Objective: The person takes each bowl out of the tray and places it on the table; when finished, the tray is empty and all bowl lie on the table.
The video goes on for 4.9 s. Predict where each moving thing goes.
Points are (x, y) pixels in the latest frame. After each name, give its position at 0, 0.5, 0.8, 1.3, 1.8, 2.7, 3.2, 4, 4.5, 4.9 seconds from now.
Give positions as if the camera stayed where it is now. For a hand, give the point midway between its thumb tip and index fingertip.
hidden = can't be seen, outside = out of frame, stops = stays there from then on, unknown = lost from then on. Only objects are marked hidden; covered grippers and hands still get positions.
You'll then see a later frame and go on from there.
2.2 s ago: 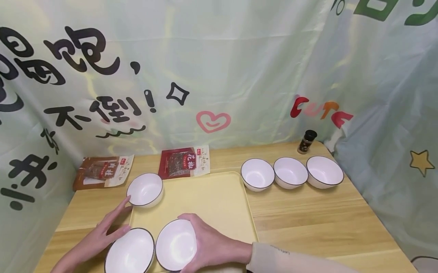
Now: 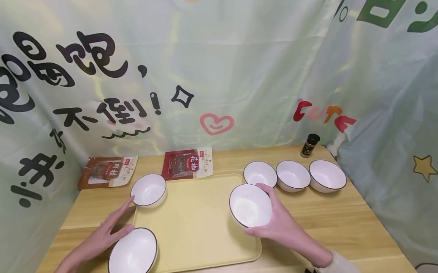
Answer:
white bowl with dark rim: (250, 206) (269, 208) (273, 211) stops
left hand: (135, 210) (135, 211) (135, 210) (136, 210) (136, 210) (132, 213) (133, 230) (125, 249) stops
right hand: (254, 207) (274, 210) (277, 211) (278, 212) (277, 212) (278, 196) (253, 182) (187, 177) (158, 184) (152, 188)

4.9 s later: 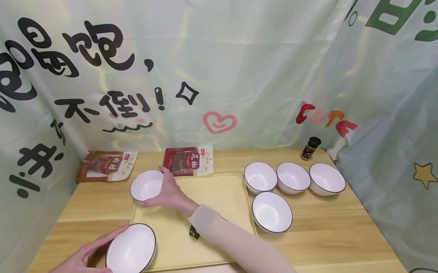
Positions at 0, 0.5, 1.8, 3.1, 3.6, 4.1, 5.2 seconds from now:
white bowl with dark rim: (149, 187) (148, 187) (165, 179) (254, 158) (288, 167) (310, 187) (314, 209)
right hand: (152, 185) (152, 186) (169, 178) (258, 158) (292, 165) (316, 186) (320, 210)

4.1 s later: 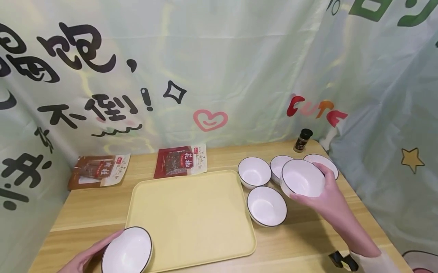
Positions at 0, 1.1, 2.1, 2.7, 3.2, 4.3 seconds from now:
white bowl with dark rim: (302, 180) (307, 202) (303, 201) stops
right hand: (308, 179) (314, 201) (310, 201) (311, 196) (296, 187) (199, 207)

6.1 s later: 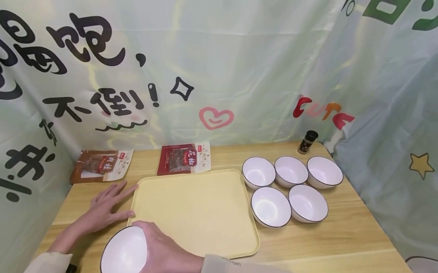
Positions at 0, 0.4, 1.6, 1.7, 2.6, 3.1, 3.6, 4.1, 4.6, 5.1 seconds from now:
white bowl with dark rim: (126, 253) (133, 248) (194, 203) (199, 200) (254, 180) (295, 181) (327, 187) (348, 193) (351, 201) (347, 205)
right hand: (131, 252) (138, 249) (200, 204) (205, 200) (260, 180) (303, 181) (336, 186) (357, 193) (362, 200) (357, 206)

